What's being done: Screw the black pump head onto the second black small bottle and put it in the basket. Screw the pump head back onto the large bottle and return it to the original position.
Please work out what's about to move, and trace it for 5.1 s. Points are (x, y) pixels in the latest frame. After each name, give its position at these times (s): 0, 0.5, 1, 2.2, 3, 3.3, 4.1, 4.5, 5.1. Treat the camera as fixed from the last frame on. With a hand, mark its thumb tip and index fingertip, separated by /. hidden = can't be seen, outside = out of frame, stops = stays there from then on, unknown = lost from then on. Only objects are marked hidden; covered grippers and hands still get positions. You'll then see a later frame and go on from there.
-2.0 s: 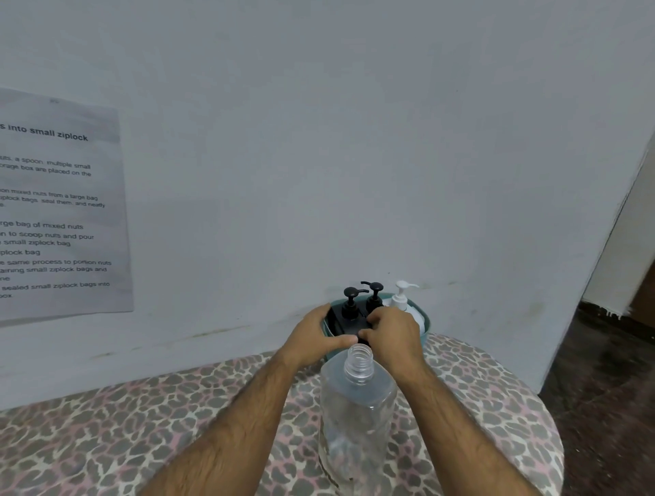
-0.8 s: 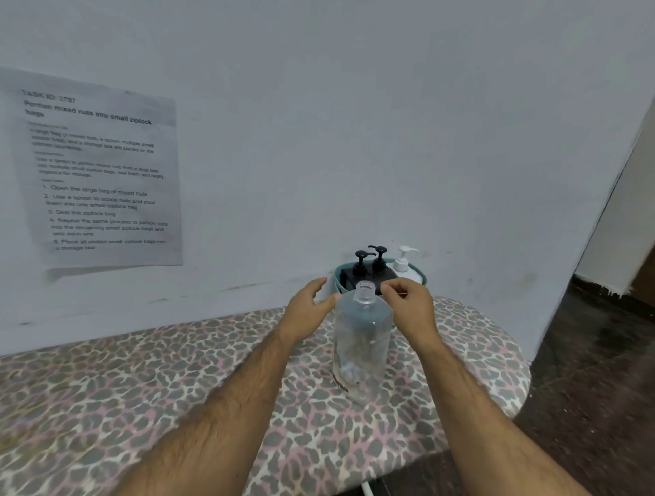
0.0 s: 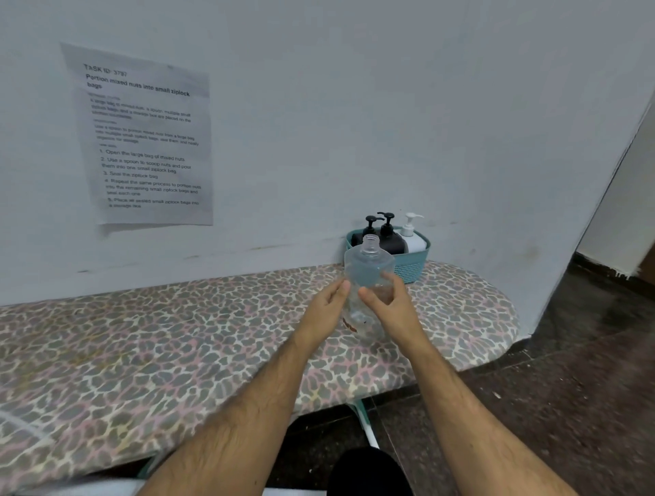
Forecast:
large clear plastic bottle: (367, 288) (313, 282) (189, 306) (142, 329) (141, 330) (142, 330) (142, 331) (134, 332) (176, 318)
black pump head with long tube: hidden outside outside outside outside outside (63, 208) (84, 236) (127, 245)
left hand: (351, 281)/(354, 279) (286, 285)/(286, 272) (146, 318)/(147, 302) outside outside outside (89, 221)/(80, 215) (109, 251)/(98, 240) (147, 259)/(138, 247)
right hand: (355, 289)/(378, 271) (290, 300)/(320, 261) (152, 326)/(192, 284) (109, 352)/(135, 305) (110, 353)/(139, 302) (104, 357)/(141, 303) (107, 354)/(141, 299) (93, 352)/(128, 294) (144, 312)/(162, 262)

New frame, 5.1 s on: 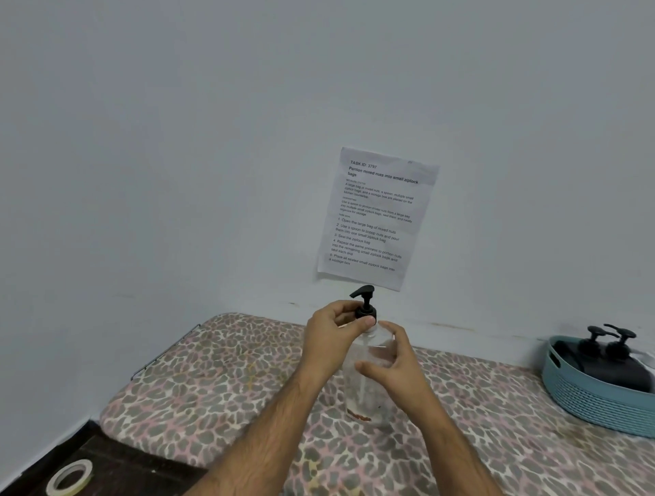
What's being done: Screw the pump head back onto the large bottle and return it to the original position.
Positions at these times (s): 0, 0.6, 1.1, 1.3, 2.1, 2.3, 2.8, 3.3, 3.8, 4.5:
large clear plastic bottle: (370, 376) (408, 387) stops
black pump head with long tube: (365, 305) (421, 314) stops
left hand: (372, 319)/(366, 305) (422, 323)/(427, 312) (427, 319)/(423, 308) (414, 317)/(418, 307) (431, 319)/(432, 315) (440, 327)/(431, 316) (436, 318)/(433, 321) (427, 322)/(432, 319) (428, 328)/(420, 308) (438, 328)/(421, 314)
right hand: (355, 363)/(375, 322) (430, 335)/(414, 327) (434, 337)/(416, 329) stops

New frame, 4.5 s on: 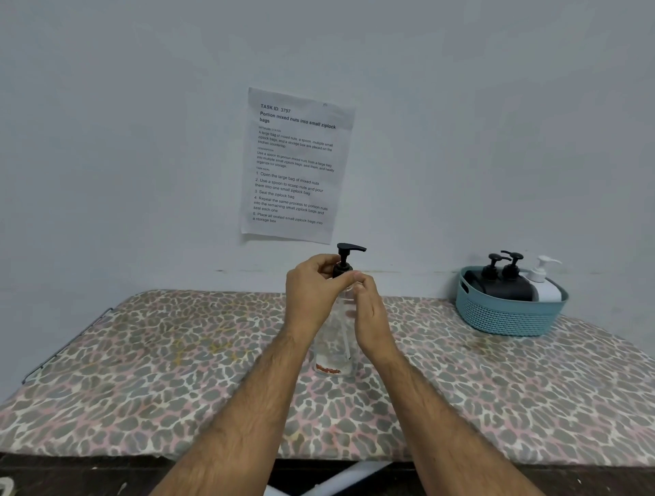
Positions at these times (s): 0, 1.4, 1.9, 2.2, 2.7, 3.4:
large clear plastic bottle: (336, 330) (337, 330) (340, 331) (348, 322) (406, 291) (423, 276)
black pump head with long tube: (344, 261) (347, 265) (347, 265) (352, 259) (411, 238) (430, 230)
left hand: (361, 272)/(345, 261) (338, 277)/(330, 265) (332, 329)/(321, 303) (339, 326)/(329, 301) (399, 292)/(388, 279) (413, 279)/(405, 266)
right hand: (358, 283)/(342, 277) (357, 283)/(344, 280) (369, 291)/(362, 284) (357, 315)/(370, 302) (418, 288)/(420, 278) (432, 275)/(434, 265)

